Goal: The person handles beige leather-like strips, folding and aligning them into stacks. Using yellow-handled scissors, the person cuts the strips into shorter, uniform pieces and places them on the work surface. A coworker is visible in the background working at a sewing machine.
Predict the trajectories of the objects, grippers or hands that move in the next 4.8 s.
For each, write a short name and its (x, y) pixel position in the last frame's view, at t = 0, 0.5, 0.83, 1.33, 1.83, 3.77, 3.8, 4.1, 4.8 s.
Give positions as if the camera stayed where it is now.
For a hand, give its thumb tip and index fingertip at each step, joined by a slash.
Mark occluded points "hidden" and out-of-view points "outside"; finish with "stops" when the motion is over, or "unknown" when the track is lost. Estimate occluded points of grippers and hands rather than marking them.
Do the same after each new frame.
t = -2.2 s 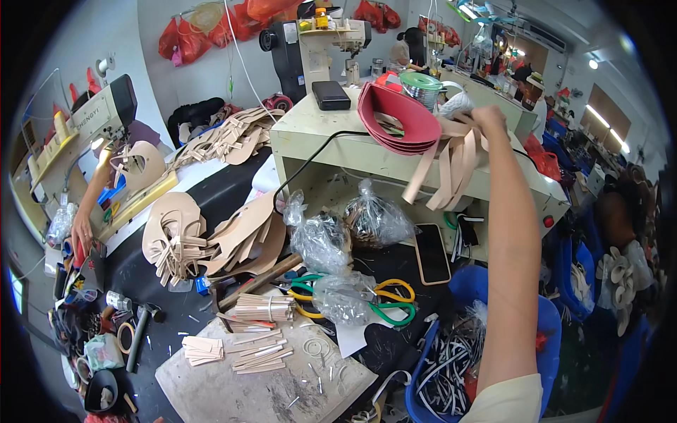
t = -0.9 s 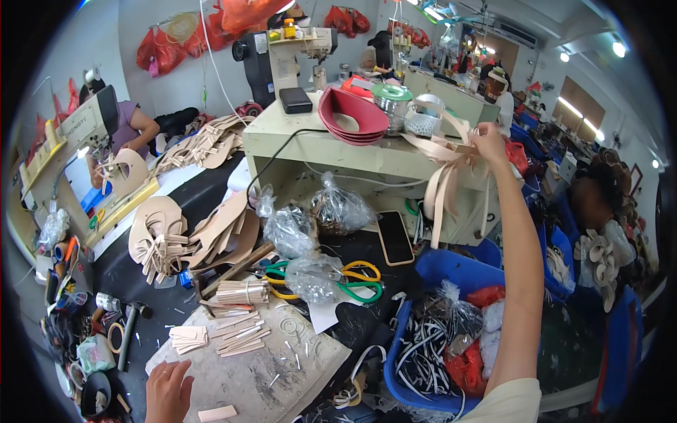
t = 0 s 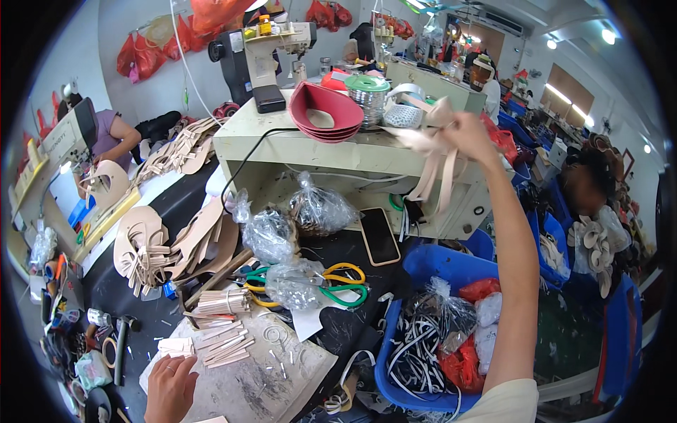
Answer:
large bundle of long beige strips: (436, 144) (445, 10) (332, 225) (201, 405) outside hidden hidden outside outside
thin stack of long beige strips: hidden hidden hidden hidden hidden (358, 234) (360, 234) (324, 240) (323, 250)
left hand: (196, 379)/(194, 364) (189, 377)/(187, 362) (191, 376)/(185, 361) outside/(178, 408) outside/(133, 416) unknown
right hand: (441, 129)/(445, 123) outside (309, 142)/(309, 124) (167, 409)/(153, 375) outside/(153, 416) (407, 214)/(408, 212) (404, 219)/(407, 215) (330, 222)/(336, 219) (130, 222)/(128, 215)

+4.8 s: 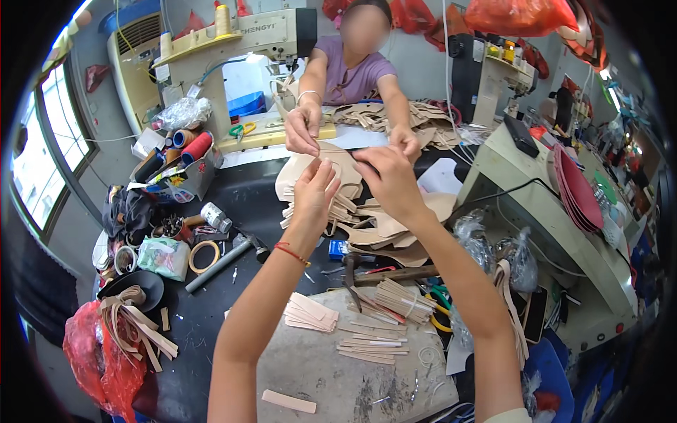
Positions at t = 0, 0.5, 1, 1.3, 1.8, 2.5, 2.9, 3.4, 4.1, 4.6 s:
thin red thread: (341, 154) (334, 156) (364, 179) (377, 182) (364, 194) (336, 216) (324, 232) (341, 219) (355, 179) (355, 172)
left hand: (328, 161)/(326, 157) (313, 166)/(319, 167) (337, 184)/(332, 186) (351, 187)/(347, 189) (335, 200)/(331, 202) (321, 203)/(332, 203) (277, 210)/(288, 215) (309, 202)/(317, 207) (348, 173)/(350, 179) (351, 172)/(355, 175)
right hand: (361, 164)/(360, 156) (351, 153)/(355, 156) (396, 173)/(399, 171) (409, 175)/(412, 176) (394, 188)/(397, 187) (341, 216)/(319, 225) (347, 239)/(337, 250) (363, 218)/(365, 218) (363, 176)/(371, 180) (356, 165)/(363, 166)

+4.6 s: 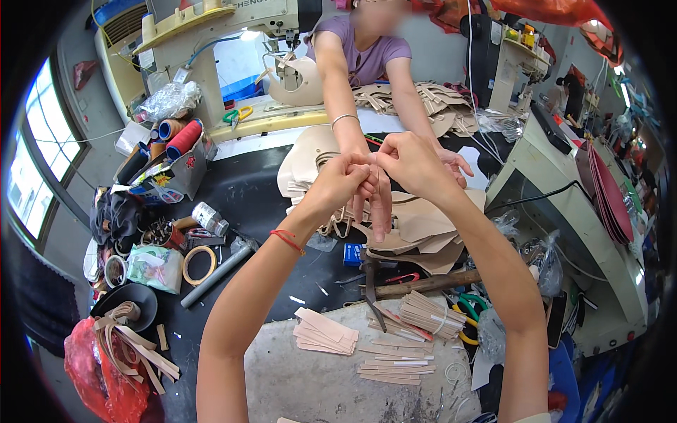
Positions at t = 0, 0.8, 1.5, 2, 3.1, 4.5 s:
thin red thread: (373, 164) (375, 172) (377, 168) (379, 177) (380, 168) (385, 183)
left hand: (369, 165)/(372, 167) (366, 179)/(366, 179) (380, 169)/(382, 182) (375, 168)/(378, 177) (368, 177)/(373, 168) (375, 171)/(367, 172)
right hand: (375, 156)/(383, 157) (387, 160)/(388, 161) (365, 136)/(361, 129) (384, 177)/(386, 182) (380, 167)/(379, 175) (394, 180)/(397, 184)

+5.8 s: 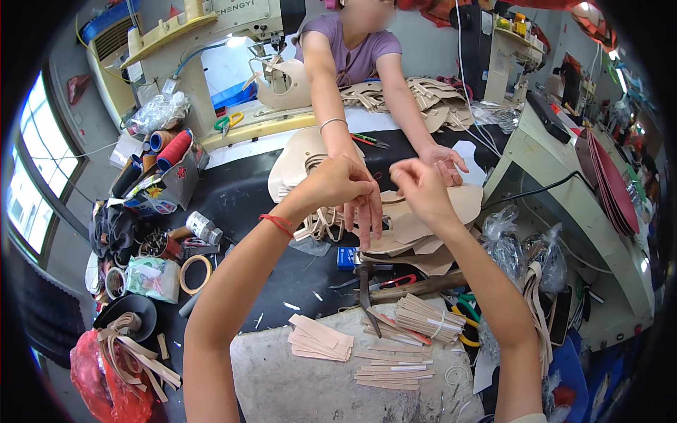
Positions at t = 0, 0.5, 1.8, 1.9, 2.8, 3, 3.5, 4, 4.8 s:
thin red thread: (379, 178) (376, 183) (371, 194) (370, 193) (368, 193) (366, 194) (366, 194) (362, 191) (364, 197)
left hand: (370, 187)/(365, 191) (369, 186)/(367, 190) (363, 197)/(359, 188) (364, 198)/(361, 188) (361, 202)/(359, 188) (357, 203)/(357, 189) (359, 202)/(362, 195) (356, 200)/(356, 195) (351, 212)/(355, 203)
right hand: (388, 172)/(388, 175) (374, 189)/(380, 186) (382, 195)/(379, 187) (380, 194)/(376, 188) (377, 202)/(374, 191) (375, 199)/(373, 192) (377, 196)/(374, 192) (370, 193)/(364, 187) (377, 203)/(376, 190)

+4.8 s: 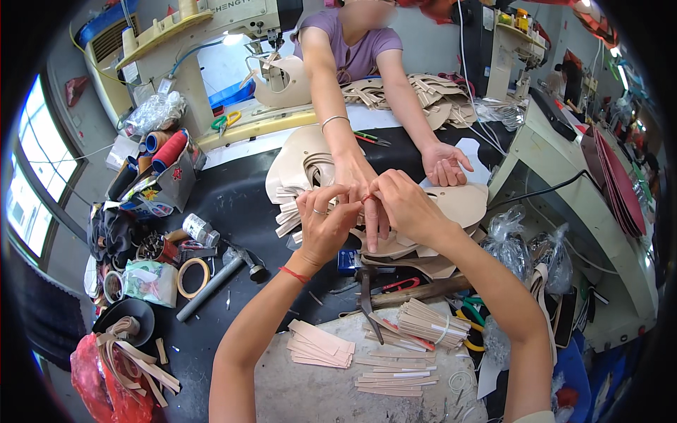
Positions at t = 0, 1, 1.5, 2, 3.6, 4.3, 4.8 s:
left hand: (353, 213)/(356, 204) (353, 210)/(354, 205) (353, 209)/(354, 205) (347, 210)/(349, 204) (337, 204)/(338, 191) (295, 217)/(295, 209) (255, 298)/(255, 287)
right hand: (380, 203)/(379, 190) (384, 186)/(383, 181) (400, 173)/(403, 174) (373, 196)/(378, 191) (382, 194)/(384, 191) (407, 185)/(405, 176) (444, 293)/(443, 281)

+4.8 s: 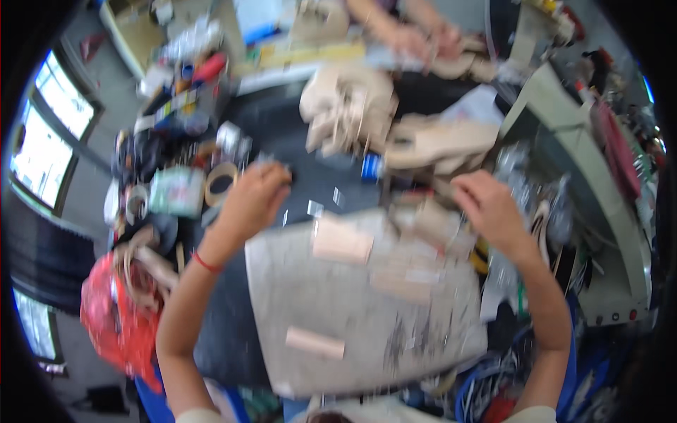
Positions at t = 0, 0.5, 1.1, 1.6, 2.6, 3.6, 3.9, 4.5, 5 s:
large bundle of long beige strips: (140, 269) (140, 269) (140, 269) (177, 255) (142, 279) stops
thin stack of long beige strips: (542, 227) (542, 227) (542, 227) (542, 227) (528, 226) (586, 262) (573, 331) (493, 383) (435, 421)
left hand: (287, 191)/(289, 179) (297, 346)/(299, 332) (282, 341)/(276, 329) (160, 221)/(155, 220) (207, 298)/(205, 280) (318, 336)/(337, 322) unknown
right hand: (459, 197)/(458, 187) (336, 343)/(334, 329) (341, 344)/(338, 325) (347, 340)/(345, 325) (532, 220)/(540, 210) (619, 286)/(632, 261) (573, 416)/(596, 406) outside outside

